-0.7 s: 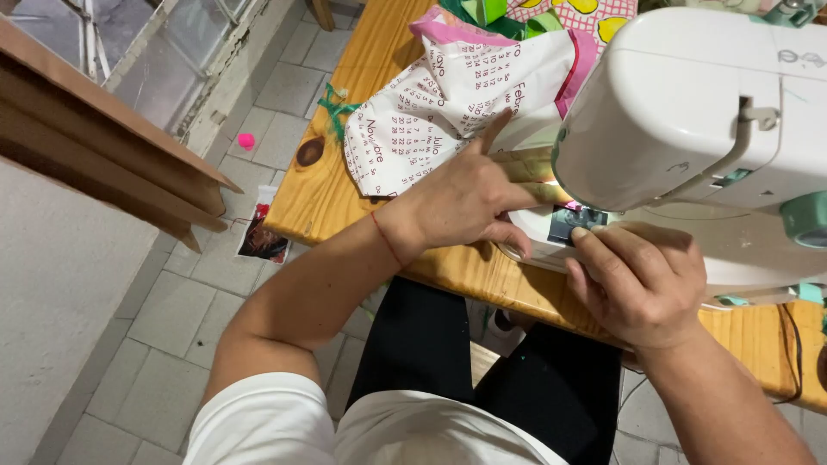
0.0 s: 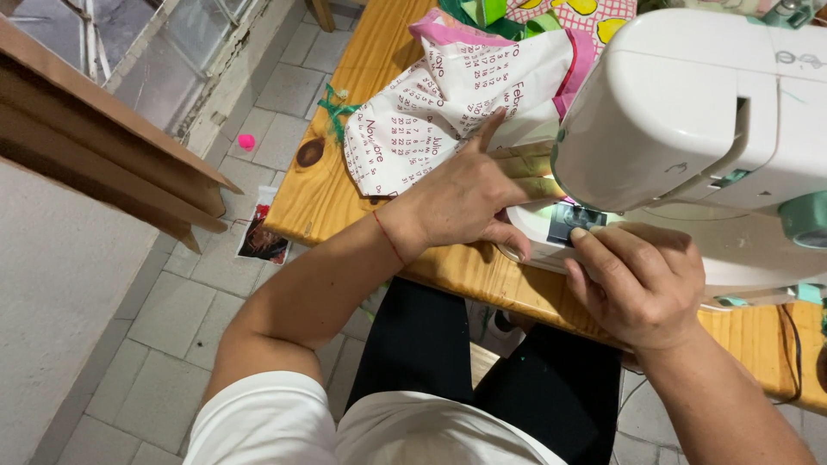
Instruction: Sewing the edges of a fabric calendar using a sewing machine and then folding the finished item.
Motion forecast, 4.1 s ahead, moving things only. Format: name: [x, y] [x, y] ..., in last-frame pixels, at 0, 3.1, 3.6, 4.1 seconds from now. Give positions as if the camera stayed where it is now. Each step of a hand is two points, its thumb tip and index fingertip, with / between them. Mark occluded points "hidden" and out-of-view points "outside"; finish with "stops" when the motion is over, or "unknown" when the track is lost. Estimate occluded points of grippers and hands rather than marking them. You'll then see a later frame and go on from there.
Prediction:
left hand: [530, 263]/[571, 194] [536, 264]/[573, 176] stops

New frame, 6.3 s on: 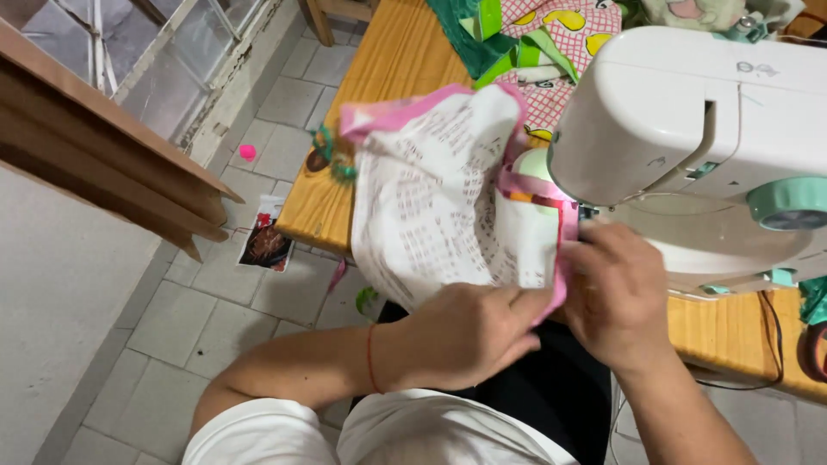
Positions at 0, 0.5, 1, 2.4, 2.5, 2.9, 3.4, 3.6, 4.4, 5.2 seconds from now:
white fabric calendar with pink trim: [452, 200] [442, 224] [426, 233] [407, 237] stops
left hand: [530, 348]/[547, 304] [448, 205]/[453, 146] [431, 147]/[415, 160] [525, 293]/[575, 217] [524, 293]/[575, 217] [512, 292]/[576, 219] [510, 289]/[565, 209] [510, 292]/[566, 208] [513, 291]/[565, 204] [516, 289]/[565, 204]
right hand: [558, 269]/[572, 248] [561, 271]/[538, 252] [549, 280]/[548, 249] [670, 199]/[677, 180] [662, 198]/[673, 190] [603, 252]/[594, 228] [550, 271]/[549, 248] [547, 274]/[549, 248] [560, 253]/[550, 244] [566, 249]/[555, 238]

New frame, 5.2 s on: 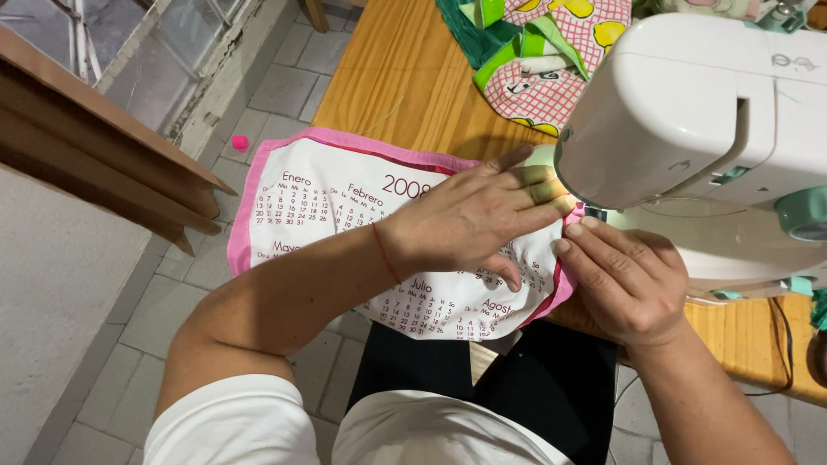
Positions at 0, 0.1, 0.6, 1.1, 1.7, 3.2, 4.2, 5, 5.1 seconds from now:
white fabric calendar with pink trim: [403, 238] [404, 238] [403, 235] [405, 240] [405, 238] [403, 232] [404, 232] [419, 254] [430, 259]
left hand: [517, 293]/[570, 204] [519, 292]/[567, 206] [522, 291]/[568, 203] [517, 291]/[569, 209] [517, 289]/[567, 208] [518, 276]/[558, 208] [527, 269]/[552, 193] [404, 167]/[401, 152] [412, 133]/[386, 136]
right hand: [571, 253]/[560, 241] [572, 253]/[560, 240] [566, 259]/[556, 248] [570, 269]/[558, 258] [562, 268]/[558, 252] [564, 269]/[552, 259] [573, 255]/[556, 244] [519, 346]/[520, 348] [548, 353]/[547, 353]

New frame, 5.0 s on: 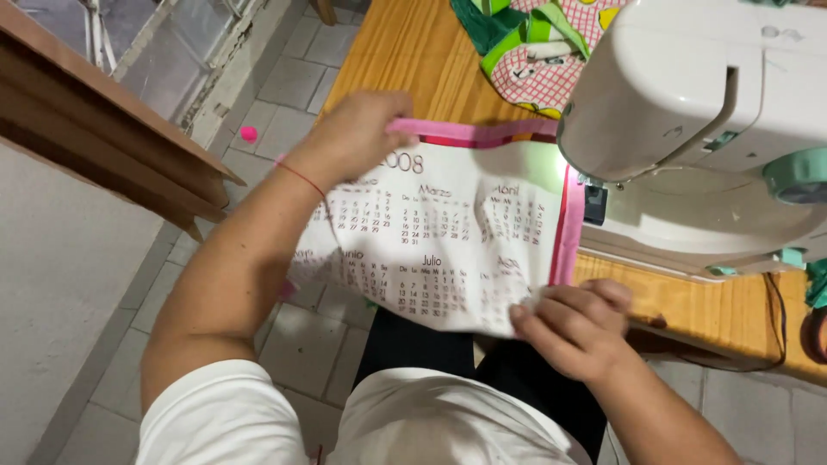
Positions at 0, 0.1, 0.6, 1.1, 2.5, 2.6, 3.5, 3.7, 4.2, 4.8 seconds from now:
white fabric calendar with pink trim: [426, 230] [437, 233] [435, 247] [431, 226] [423, 215] [422, 215] [420, 216] [419, 217] [420, 217] [425, 226]
left hand: [412, 147]/[409, 133] [420, 113]/[395, 115] [419, 95]/[396, 102] [408, 80]/[383, 88] [529, 230]/[583, 196] [530, 231]/[585, 197] [531, 239]/[582, 194] [527, 241]/[580, 196] [534, 236]/[580, 193] [340, 170]/[332, 158]
right hand: [522, 316]/[523, 319] [550, 321]/[549, 321] [510, 359]/[496, 355] [491, 372]/[482, 366] [573, 249]/[562, 238] [573, 250]/[562, 238] [579, 241]/[563, 228] [578, 241]/[564, 229] [580, 233]/[562, 221] [571, 247]/[555, 238]

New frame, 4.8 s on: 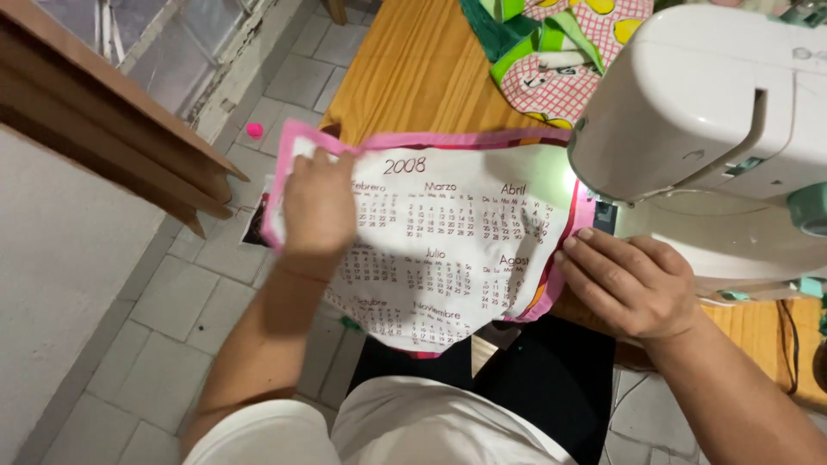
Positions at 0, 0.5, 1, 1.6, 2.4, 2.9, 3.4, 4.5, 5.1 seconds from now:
white fabric calendar with pink trim: [426, 239] [457, 226] [443, 209] stops
left hand: [343, 177]/[335, 164] [438, 70]/[458, 61] [538, 249]/[586, 214] [535, 248]/[585, 212] [542, 247]/[581, 207] [535, 255]/[586, 207] [539, 247]/[582, 208] [535, 234]/[574, 201] [532, 233]/[577, 192]
right hand: [576, 269]/[560, 259] [565, 270]/[557, 259] [580, 277]/[563, 260] [581, 271]/[563, 255] [579, 268]/[565, 247] [571, 261]/[555, 246] [579, 272]/[556, 252] [580, 258]/[559, 237] [576, 249]/[556, 234]

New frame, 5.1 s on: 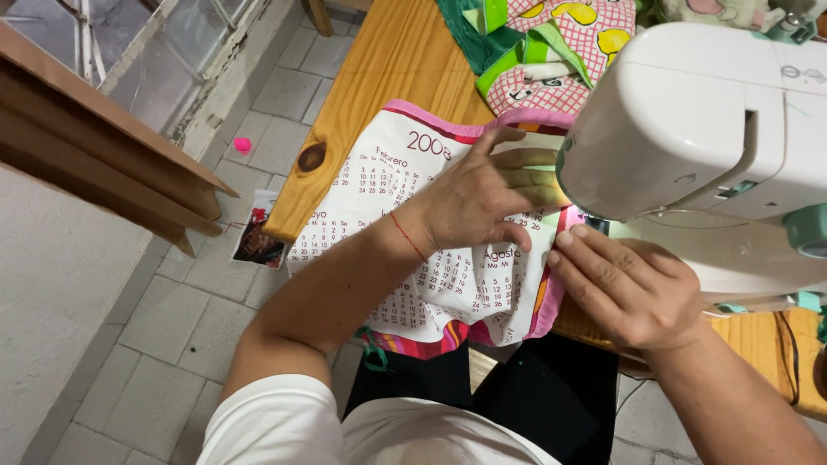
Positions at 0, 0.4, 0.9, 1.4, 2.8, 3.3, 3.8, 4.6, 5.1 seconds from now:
left hand: [524, 252]/[568, 206] [527, 265]/[574, 224] [529, 259]/[568, 217] [524, 254]/[564, 216] [522, 281]/[572, 223] [526, 280]/[571, 217] [530, 275]/[573, 212] [528, 268]/[575, 209] [528, 260]/[579, 199]
right hand: [569, 269]/[549, 252] [569, 285]/[552, 271] [569, 279]/[554, 262] [572, 268]/[555, 255] [573, 291]/[557, 273] [567, 282]/[555, 267] [573, 280]/[556, 260] [577, 268]/[558, 249] [576, 264]/[559, 246]

